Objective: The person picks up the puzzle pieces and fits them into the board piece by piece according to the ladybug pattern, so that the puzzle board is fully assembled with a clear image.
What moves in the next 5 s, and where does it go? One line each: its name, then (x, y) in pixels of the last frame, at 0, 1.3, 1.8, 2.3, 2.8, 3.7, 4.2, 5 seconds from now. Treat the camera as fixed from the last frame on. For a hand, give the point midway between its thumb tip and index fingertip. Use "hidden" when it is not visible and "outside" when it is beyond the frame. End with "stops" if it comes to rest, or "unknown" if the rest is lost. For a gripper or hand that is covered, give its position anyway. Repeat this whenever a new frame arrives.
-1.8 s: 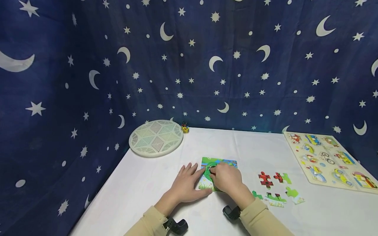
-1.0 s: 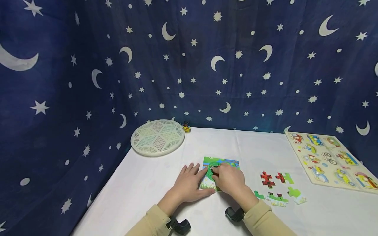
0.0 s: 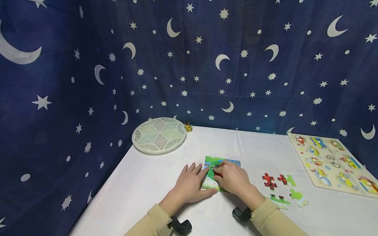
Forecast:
red spotted puzzle piece: (269, 181) (269, 181) (269, 181) (269, 181) (269, 181) (270, 180) (270, 180) (262, 178)
right hand: (215, 175) (216, 175) (229, 169) (260, 168) (288, 172) (272, 182) (271, 184) (267, 177)

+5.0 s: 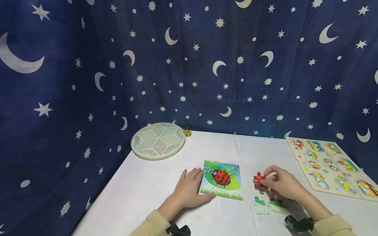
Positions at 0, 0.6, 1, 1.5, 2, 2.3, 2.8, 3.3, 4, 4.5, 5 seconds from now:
red spotted puzzle piece: (260, 182) (249, 182) (242, 182) (238, 181) (232, 180) (229, 179) (226, 178) (222, 177) stops
right hand: (265, 181) (253, 180) (245, 181) (240, 180) (236, 179) (234, 178) (231, 177) (227, 178) (226, 177) (226, 177) (229, 177)

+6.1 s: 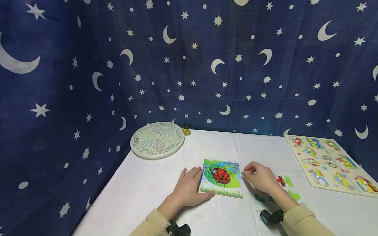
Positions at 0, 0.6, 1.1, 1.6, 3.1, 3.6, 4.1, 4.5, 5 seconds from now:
red and green puzzle piece: (285, 181) hidden hidden (282, 179) (277, 176) (269, 176) (259, 175) (251, 175) (241, 177)
right hand: (246, 174) (259, 173) (271, 175) (282, 178) (281, 178) (271, 176) (263, 177) (255, 176) (246, 178)

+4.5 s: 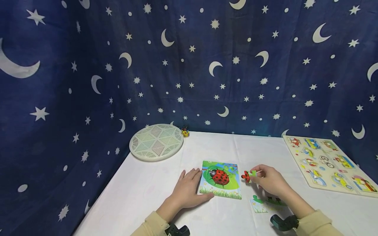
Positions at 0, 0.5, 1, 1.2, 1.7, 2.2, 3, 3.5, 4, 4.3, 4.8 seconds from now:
red and green puzzle piece: (249, 176) (240, 178) (235, 179) (234, 178) stops
right hand: (253, 177) (244, 179) (239, 180) (238, 179) (236, 179) (234, 179) (237, 181) (249, 187) (254, 198) (255, 205) (257, 206)

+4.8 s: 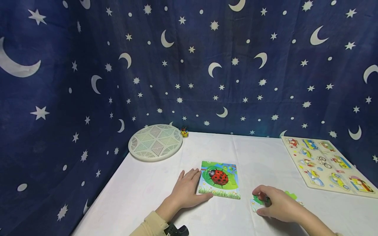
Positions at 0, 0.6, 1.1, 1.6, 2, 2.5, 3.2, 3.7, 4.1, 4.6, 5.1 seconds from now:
green and white grass puzzle piece: (258, 203) (254, 202) (245, 194) (235, 186) (228, 187) (223, 187) (218, 188) (216, 187) (213, 187) (211, 185) (209, 185)
right hand: (256, 205) (253, 205) (244, 196) (234, 190) (230, 193) (223, 191) (219, 190) (218, 190) (215, 190) stops

